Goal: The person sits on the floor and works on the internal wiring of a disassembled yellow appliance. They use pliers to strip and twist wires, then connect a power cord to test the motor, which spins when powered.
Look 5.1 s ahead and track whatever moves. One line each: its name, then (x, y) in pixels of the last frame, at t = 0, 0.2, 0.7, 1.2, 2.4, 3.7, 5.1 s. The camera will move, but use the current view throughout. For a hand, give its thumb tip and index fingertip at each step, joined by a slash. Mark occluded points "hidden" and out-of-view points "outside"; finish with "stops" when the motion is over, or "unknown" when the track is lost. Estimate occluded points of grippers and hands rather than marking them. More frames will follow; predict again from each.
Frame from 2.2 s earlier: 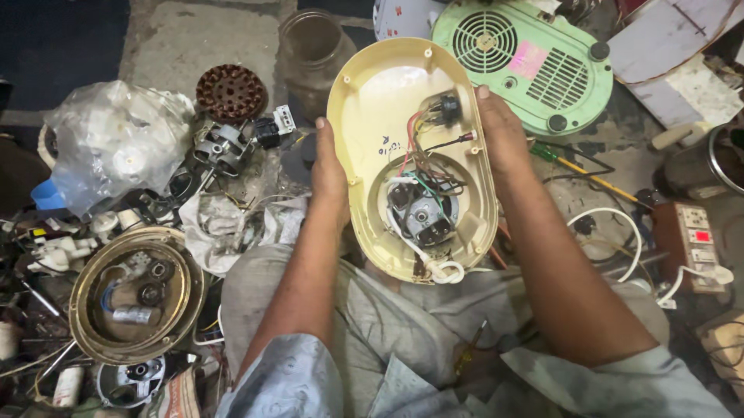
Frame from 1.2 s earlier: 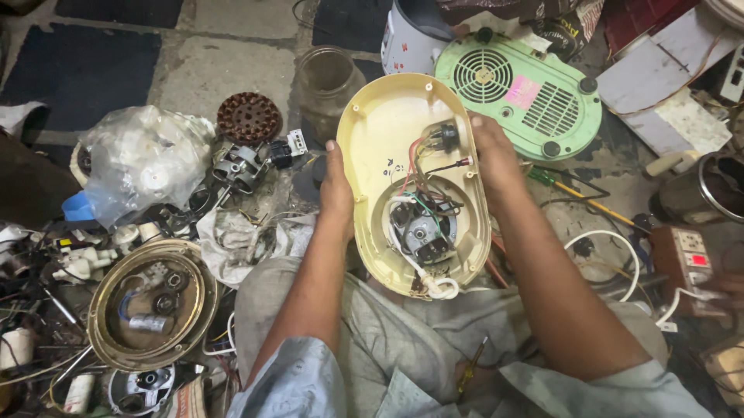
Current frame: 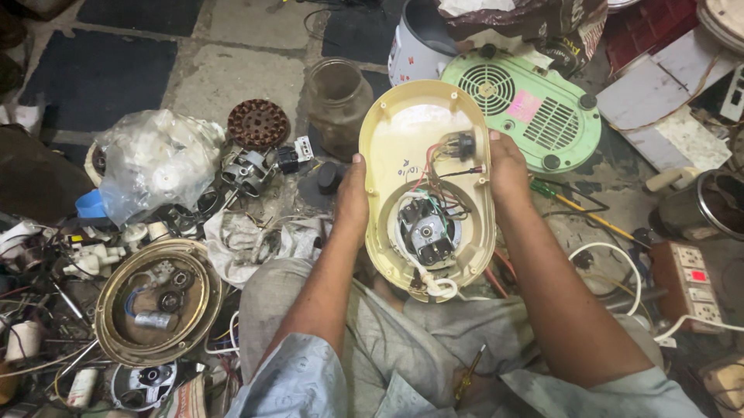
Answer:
yellow appliance housing with motor and wiring: (427, 190) (426, 191) (424, 191) (425, 190) (400, 184) (423, 191) (425, 191)
left hand: (356, 156)/(371, 161) (355, 156)/(370, 160) (353, 157)/(372, 159) (353, 156)/(371, 158) (340, 159)/(359, 162) (352, 158)/(366, 162) (354, 158)/(371, 162)

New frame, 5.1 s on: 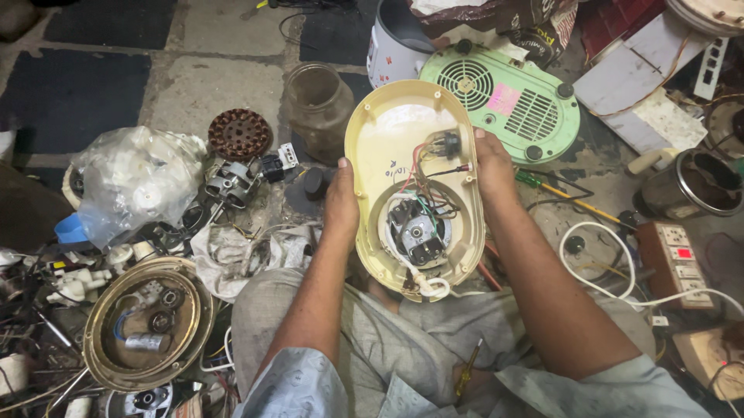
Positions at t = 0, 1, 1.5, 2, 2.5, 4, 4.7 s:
yellow appliance housing with motor and wiring: (415, 189) (415, 189) (415, 190) (415, 192) (415, 190) (415, 192) (402, 198)
left hand: (341, 161)/(359, 164) (341, 160)/(356, 163) (341, 161)/(356, 164) (344, 160)/(361, 164) (343, 160)/(361, 168) (344, 158)/(363, 170) (341, 162)/(355, 183)

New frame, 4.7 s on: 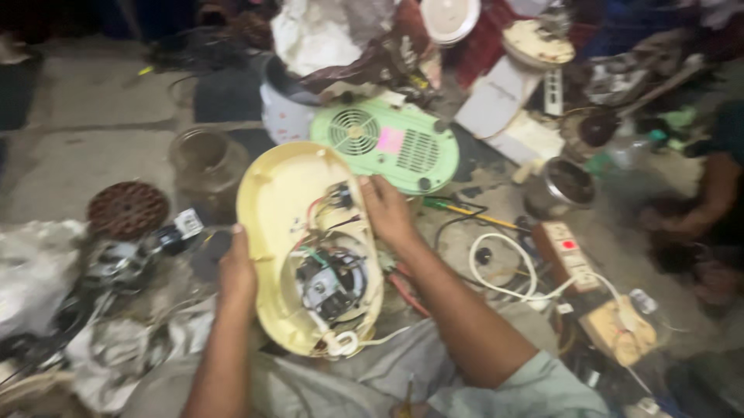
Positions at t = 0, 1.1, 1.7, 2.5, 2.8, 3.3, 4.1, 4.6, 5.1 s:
yellow appliance housing with motor and wiring: (309, 248) (295, 254) (314, 249) stops
right hand: (364, 182)/(364, 180) (351, 197)/(348, 178) (362, 200)/(357, 177) (368, 178)/(360, 191) (364, 193)/(357, 178) (367, 189)/(360, 182) stops

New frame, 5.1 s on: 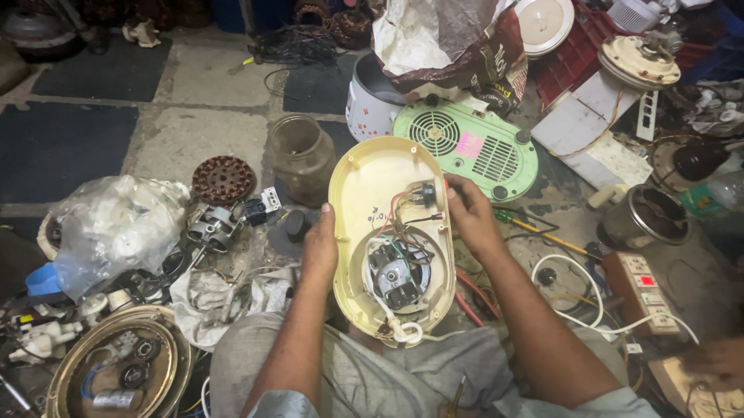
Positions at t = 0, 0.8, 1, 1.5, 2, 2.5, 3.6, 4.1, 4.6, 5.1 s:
yellow appliance housing with motor and wiring: (392, 240) (391, 240) (395, 241) (392, 241) (384, 240) (359, 232) (398, 234) (402, 236) (410, 258) (420, 298)
left hand: (325, 206)/(342, 219) (325, 206)/(342, 219) (328, 206)/(344, 218) (327, 205)/(343, 216) (321, 208)/(337, 221) (307, 214)/(320, 210) (344, 205)/(346, 214) (351, 201)/(357, 211) (350, 269)/(350, 257) (356, 318)/(347, 287)
right hand: (448, 190)/(444, 180) (448, 199)/(443, 181) (454, 187)/(446, 187) (449, 190)/(441, 193) (472, 211)/(461, 204) outside unknown

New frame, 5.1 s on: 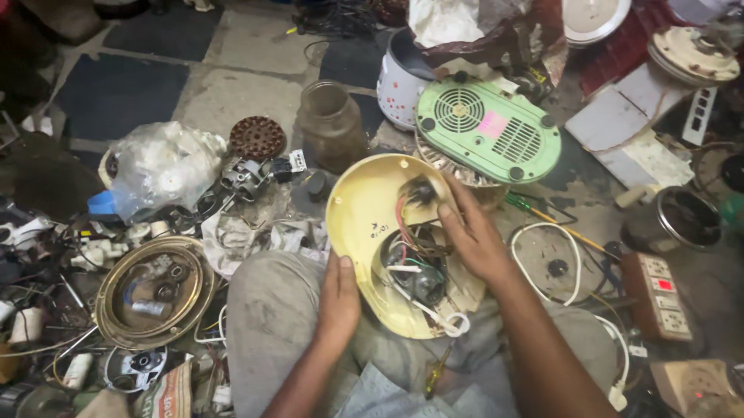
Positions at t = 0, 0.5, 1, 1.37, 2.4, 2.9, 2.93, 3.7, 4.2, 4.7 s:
yellow appliance housing with motor and wiring: (403, 246) (387, 245) (388, 245) (388, 243) (383, 242) (383, 242) (384, 243) (385, 243) (387, 244) (374, 249)
left hand: (345, 256)/(342, 232) (377, 206)/(374, 194) (388, 206)/(387, 193) (383, 213)/(385, 194) (385, 203)/(381, 189) (388, 203)/(386, 194) (388, 203)/(386, 194) (388, 207)/(386, 189) (391, 200)/(391, 192) (359, 206)/(363, 194)
right hand: (445, 207)/(452, 172) (426, 198)/(421, 170) (427, 199)/(423, 171) (428, 198)/(424, 170) (426, 198)/(422, 171) (425, 199)/(421, 172) (425, 199)/(421, 172) (426, 199)/(422, 172) (427, 201)/(422, 174) (409, 204)/(403, 173)

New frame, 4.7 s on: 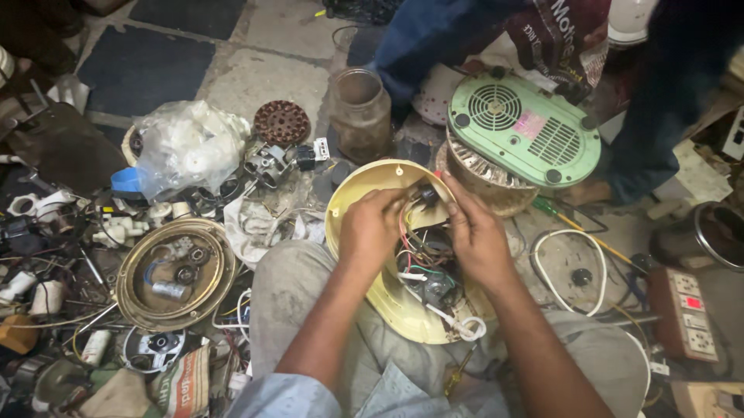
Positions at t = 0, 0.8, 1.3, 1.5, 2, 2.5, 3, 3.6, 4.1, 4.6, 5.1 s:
yellow appliance housing with motor and wiring: (409, 251) (416, 248) (422, 247) (421, 248) (417, 249) (414, 246) (414, 237) (423, 232) (422, 233) (419, 230) (422, 226)
left hand: (396, 205)/(401, 191) (401, 221)/(400, 206) (408, 226)/(410, 209) (411, 220)/(413, 207) (415, 208)/(417, 195) (421, 198)/(420, 192) (420, 188)/(421, 182) (416, 190)/(424, 175) (416, 182)/(421, 166) (426, 180)/(430, 175) (420, 182)/(421, 171)
right hand: (451, 206)/(446, 173) (460, 204)/(459, 172) (465, 203)/(466, 173) (465, 204)/(466, 175) (460, 206)/(460, 175) (460, 201)/(459, 169) (463, 191)/(464, 160) (470, 187)/(474, 160) (470, 189)/(475, 162) (467, 187)/(472, 160) (469, 181)/(474, 155)

